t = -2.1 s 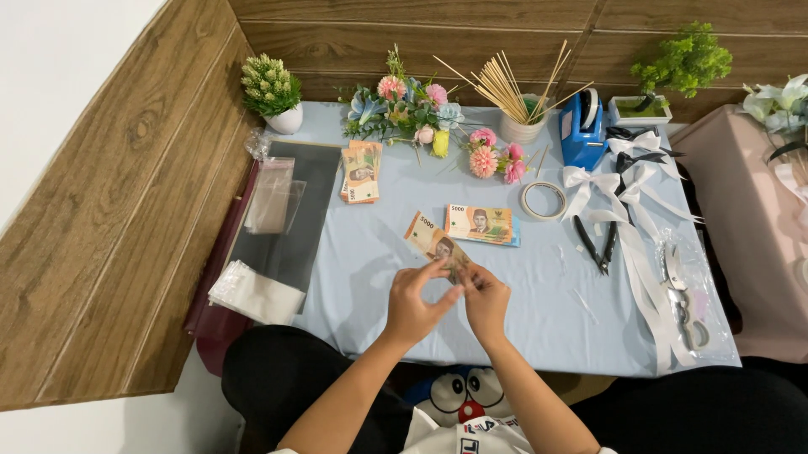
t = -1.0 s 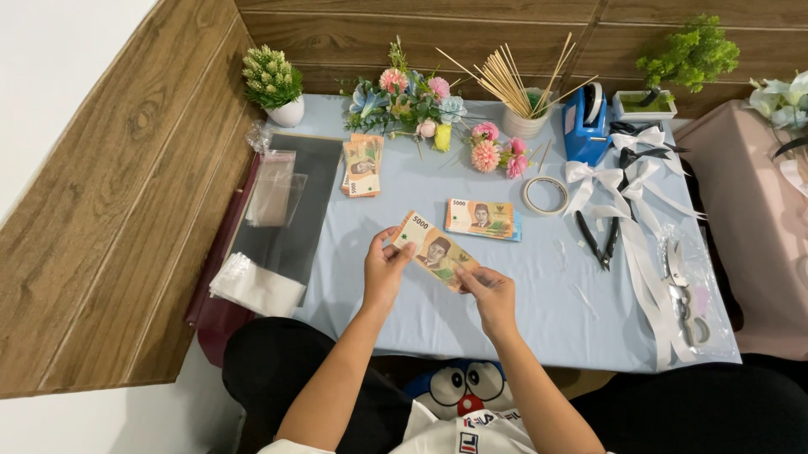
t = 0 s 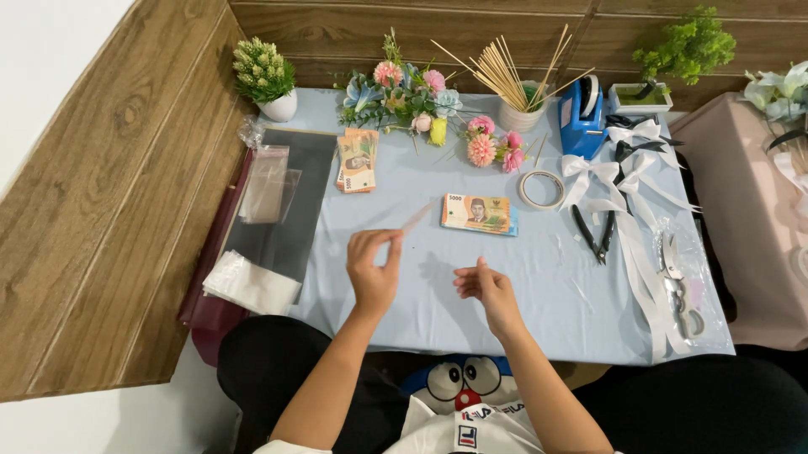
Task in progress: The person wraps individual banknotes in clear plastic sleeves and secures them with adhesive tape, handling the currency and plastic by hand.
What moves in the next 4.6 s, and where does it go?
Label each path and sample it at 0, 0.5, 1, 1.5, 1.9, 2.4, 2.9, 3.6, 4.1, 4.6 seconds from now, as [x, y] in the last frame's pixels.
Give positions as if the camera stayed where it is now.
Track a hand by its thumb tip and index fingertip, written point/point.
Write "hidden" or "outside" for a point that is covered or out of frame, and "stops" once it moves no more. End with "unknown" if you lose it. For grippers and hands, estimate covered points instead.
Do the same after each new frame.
5000 rupiah banknote in clear sleeve: [415, 219] [474, 259] [464, 278] [450, 254] [446, 278] [445, 279] [445, 273] [441, 267] [443, 260] [450, 281]
left hand: [400, 235]/[401, 236] [464, 287]/[462, 291] [453, 275]/[438, 253] [450, 273]/[449, 254] [432, 259]/[422, 246] [433, 257]/[437, 250] [433, 259]/[438, 253] [428, 255]/[430, 251] [431, 247]/[428, 248] [442, 251]/[436, 249]
right hand: [481, 258]/[457, 272] [482, 256]/[480, 262] [461, 267]/[461, 270] [441, 274]/[448, 264] [466, 263]/[461, 262] [463, 262]/[475, 250] [457, 258]/[460, 248] [456, 257]/[458, 247] [465, 250]/[468, 247] [463, 256]/[471, 255]

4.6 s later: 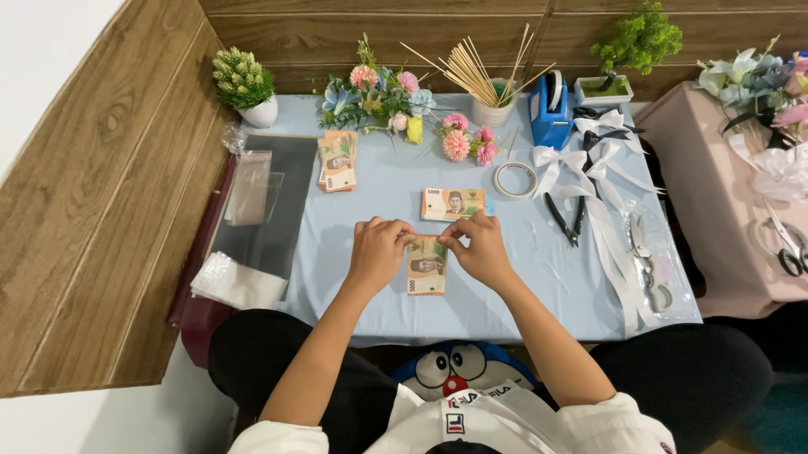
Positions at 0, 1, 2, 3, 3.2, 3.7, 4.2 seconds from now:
5000 rupiah banknote in clear sleeve: [427, 265] [337, 163] hidden hidden hidden hidden hidden
stack of sleeved orange banknotes: [337, 161] [337, 161] [344, 146] [470, 264] [474, 271] [460, 266] [454, 263]
left hand: [417, 237]/[412, 235] [324, 152]/[321, 150] [350, 160]/[332, 159] [450, 266]/[456, 261] [453, 284]/[459, 259] [439, 285]/[410, 242] [435, 285]/[414, 253]
right hand: [437, 241]/[445, 239] [509, 233]/[511, 238] [507, 235]/[506, 237] [476, 274]/[471, 252] [468, 286]/[477, 250] [467, 282]/[476, 243] [463, 285]/[476, 238]

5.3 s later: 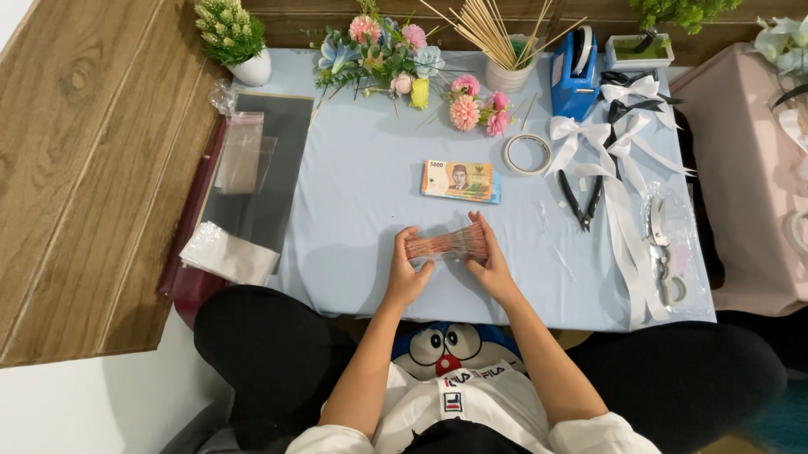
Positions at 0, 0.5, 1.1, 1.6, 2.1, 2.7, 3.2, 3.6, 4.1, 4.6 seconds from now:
stack of sleeved orange banknotes: [446, 245] [444, 243] [447, 244] [462, 242] [465, 239] [355, 146] [339, 122] stops
left hand: [430, 264]/[417, 230] [427, 268]/[406, 222] [438, 264]/[423, 212] [442, 256]/[444, 240] [440, 251]/[447, 243] [359, 145]/[357, 147] [345, 121]/[331, 117] [346, 124]/[325, 129] [337, 121]/[313, 112] [322, 127]/[321, 124]
right hand: [467, 264]/[477, 212] [464, 262]/[472, 214] [465, 263]/[471, 216] [464, 262]/[469, 215] [467, 261]/[478, 209] [498, 232]/[515, 209] [485, 235]/[505, 208] stops

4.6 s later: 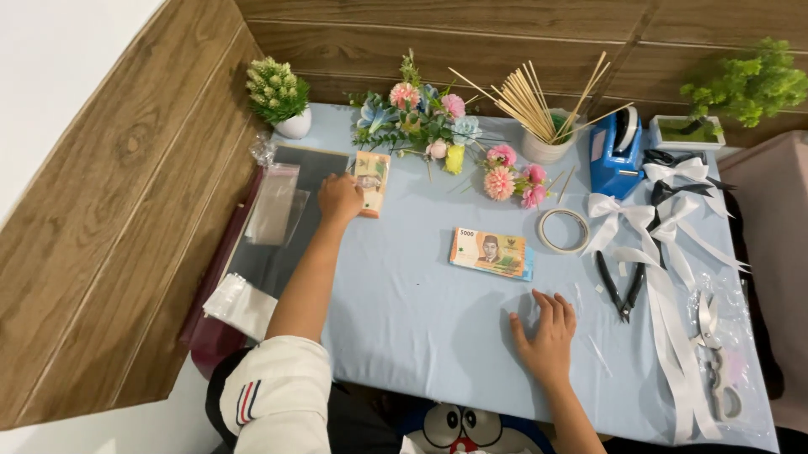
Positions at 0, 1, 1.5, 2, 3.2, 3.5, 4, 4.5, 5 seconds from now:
clear plastic sleeve: [279, 216] [284, 206] [258, 197] [431, 298] [466, 347] [463, 343] [456, 339] stops
left hand: [355, 186]/[355, 181] [290, 219]/[260, 215] [264, 195]/[265, 189] [413, 337]/[421, 293] [461, 347]/[468, 346] [448, 340]/[454, 338] [457, 374]/[443, 317] [449, 345]/[449, 332] [445, 340]/[448, 332]
right hand: [515, 317]/[536, 294] [521, 316]/[536, 297] [521, 316]/[532, 300] [546, 317]/[548, 312] [479, 338]/[478, 340] [510, 327]/[507, 328] [489, 343]/[481, 342] [464, 358]/[466, 326] [453, 364]/[457, 333]

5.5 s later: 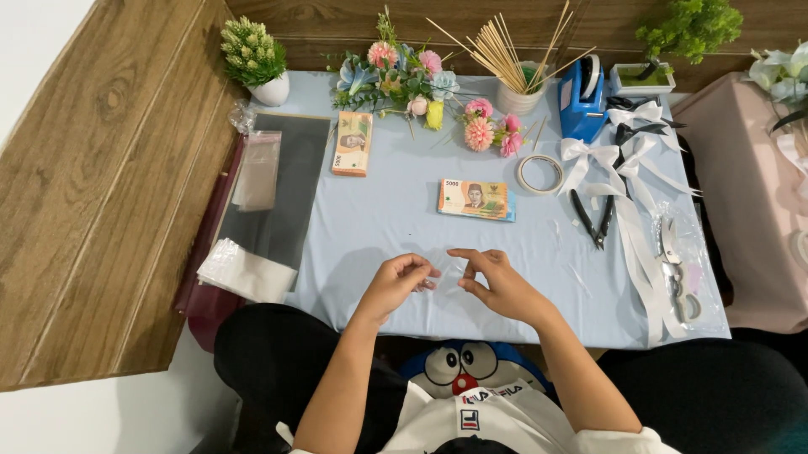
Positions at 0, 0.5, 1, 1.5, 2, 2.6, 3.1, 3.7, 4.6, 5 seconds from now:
clear plastic sleeve: [438, 275] [409, 256] [386, 244] [382, 231] [392, 241] [439, 282] [446, 254] [423, 235] [419, 256] [405, 254]
orange 5000 rupiah banknote: [473, 197] [473, 197] [476, 199] [480, 190] [480, 215] [487, 221] stops
left hand: [429, 268]/[434, 268] [399, 255]/[397, 251] [383, 243]/[376, 230] [378, 234]/[375, 225] [385, 239]/[385, 228] [433, 280]/[435, 270] [413, 269]/[414, 255] [426, 257]/[422, 247] [414, 254]/[414, 243] [406, 251]/[405, 239]
right hand: [462, 283]/[448, 256] [489, 225]/[491, 215] [497, 206]/[497, 185] [497, 207]/[501, 197] [497, 234]/[503, 220] [427, 269]/[423, 269] [480, 245]/[481, 238] [413, 282]/[428, 255] [427, 264]/[429, 250] [501, 236]/[534, 221]

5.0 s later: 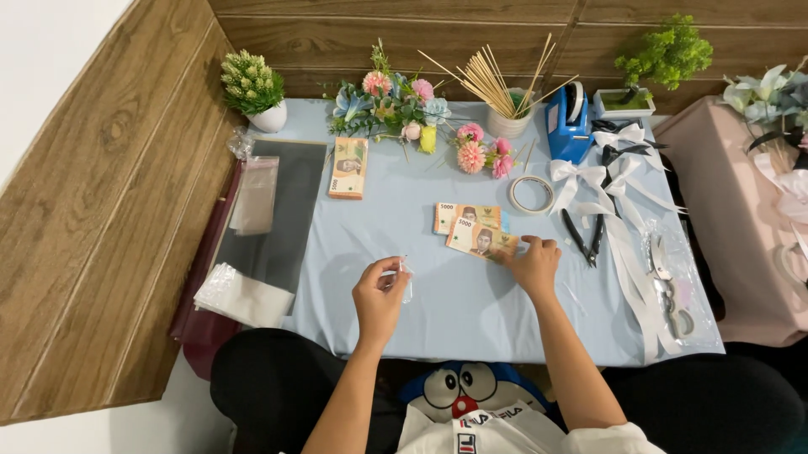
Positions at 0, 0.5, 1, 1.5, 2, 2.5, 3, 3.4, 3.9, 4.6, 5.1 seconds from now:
clear plastic sleeve: [401, 276] [390, 268] [389, 265] [392, 261] [391, 258] [397, 257] [409, 266] [426, 266] [433, 258] [431, 273] [434, 272]
orange 5000 rupiah banknote: [482, 241] [478, 248] [410, 320] [411, 315] [408, 303] [408, 289] [415, 281] [428, 271] [435, 262] [436, 278] [436, 275]
left hand: [402, 273]/[401, 261] [396, 267]/[390, 251] [386, 261]/[386, 244] [384, 261]/[383, 242] [387, 265]/[383, 241] [397, 268]/[390, 240] [408, 272]/[403, 246] [423, 285]/[419, 252] [462, 302]/[443, 263] [422, 265]/[417, 262] [425, 265]/[420, 263]
right hand: [495, 255]/[527, 241] [496, 267]/[498, 255] [449, 339]/[434, 328] [450, 335]/[433, 324] [445, 329]/[426, 317] [445, 325]/[425, 306] [442, 313]/[429, 293] [456, 301]/[442, 279] [453, 290]/[446, 272] [446, 290]/[446, 292] [450, 289]/[462, 308]

